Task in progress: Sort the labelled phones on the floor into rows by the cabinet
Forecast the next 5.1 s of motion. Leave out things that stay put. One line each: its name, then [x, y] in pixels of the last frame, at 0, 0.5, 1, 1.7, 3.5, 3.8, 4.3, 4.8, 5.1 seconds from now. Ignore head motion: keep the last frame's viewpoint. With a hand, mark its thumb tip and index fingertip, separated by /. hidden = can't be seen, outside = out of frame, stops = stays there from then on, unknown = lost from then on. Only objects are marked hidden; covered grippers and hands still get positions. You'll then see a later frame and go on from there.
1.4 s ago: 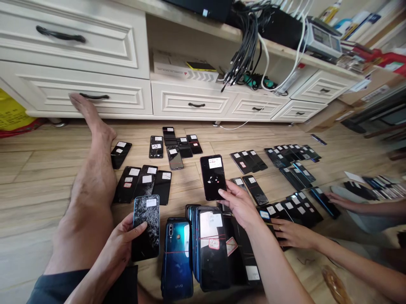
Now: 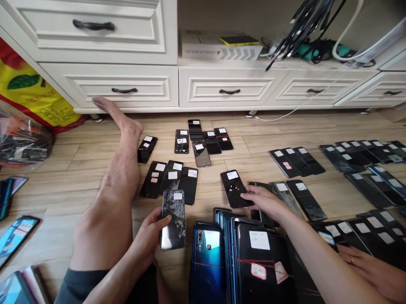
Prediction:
phone with shattered screen: [173, 220] [206, 189] [182, 210] [182, 230] stops
black phone with white specks: [235, 188] [231, 188] [227, 187] [231, 186] [236, 180] stops
banded phone bundle with blue back: [207, 262] [207, 262] [207, 262] [207, 262] hidden [198, 257] [191, 256] [163, 270] [163, 269]
black phone with white and pink stickers: [154, 179] [154, 179] [154, 179] [163, 175] [187, 173] stops
scuffed black phone with two white labels: [172, 177] [172, 177] [172, 177] [182, 173] [203, 173] stops
black phone with one white label: [188, 185] [188, 185] [188, 185] [196, 183] [219, 179] stops
left hand: [175, 214]/[175, 210] [181, 157]/[178, 158] [142, 110]/[137, 119] [190, 190]/[183, 173] unknown

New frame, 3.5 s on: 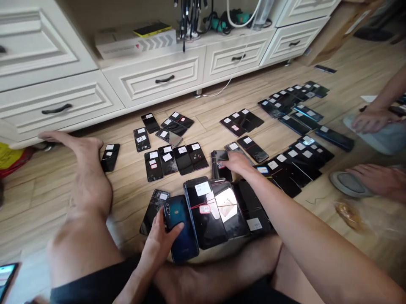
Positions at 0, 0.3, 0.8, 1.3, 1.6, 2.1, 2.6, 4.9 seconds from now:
banded phone bundle with blue back: hidden [180, 228] [174, 232] [148, 253] [145, 252] [140, 262] [154, 263] hidden
banded black phone bundle with white label and pink sticker: [204, 211] [204, 211] [204, 211] [204, 211] [204, 211] [204, 211] [204, 211] [159, 243]
right hand: [220, 162]/[224, 159] [238, 187]/[233, 184] [188, 260]/[191, 243] outside/[147, 295] [162, 288]/[166, 273] outside/[143, 287] [151, 303]/[156, 292] [170, 282]/[176, 238]

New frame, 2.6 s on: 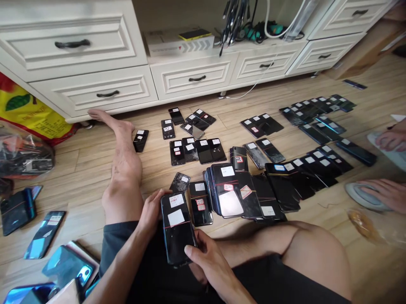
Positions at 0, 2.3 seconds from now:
banded black phone bundle with white label and pink sticker: [227, 190] [190, 207]
left hand: [167, 190]/[172, 194] [180, 189]/[183, 186]
right hand: [185, 246]/[185, 243] [199, 236]/[206, 204]

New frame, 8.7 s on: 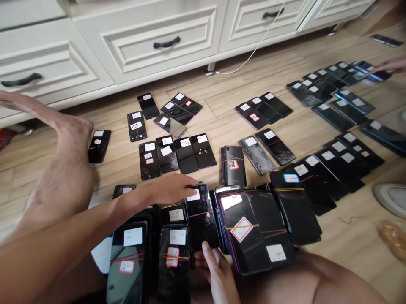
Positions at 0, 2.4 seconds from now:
black phone bundle with red band and white label: [202, 216] [193, 252]
left hand: [193, 186]/[191, 177] [200, 197]/[205, 183]
right hand: [205, 242]/[199, 255] [201, 285]/[200, 290]

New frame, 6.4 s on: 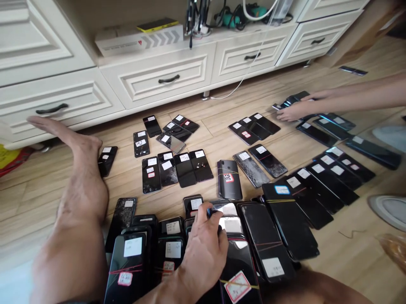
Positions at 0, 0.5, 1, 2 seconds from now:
banded phone bundle with diamond sticker: hidden hidden [231, 294] [237, 301]
left hand: [218, 230]/[225, 216] [218, 243]/[221, 217] [221, 234]/[223, 212] [212, 213]/[213, 201]

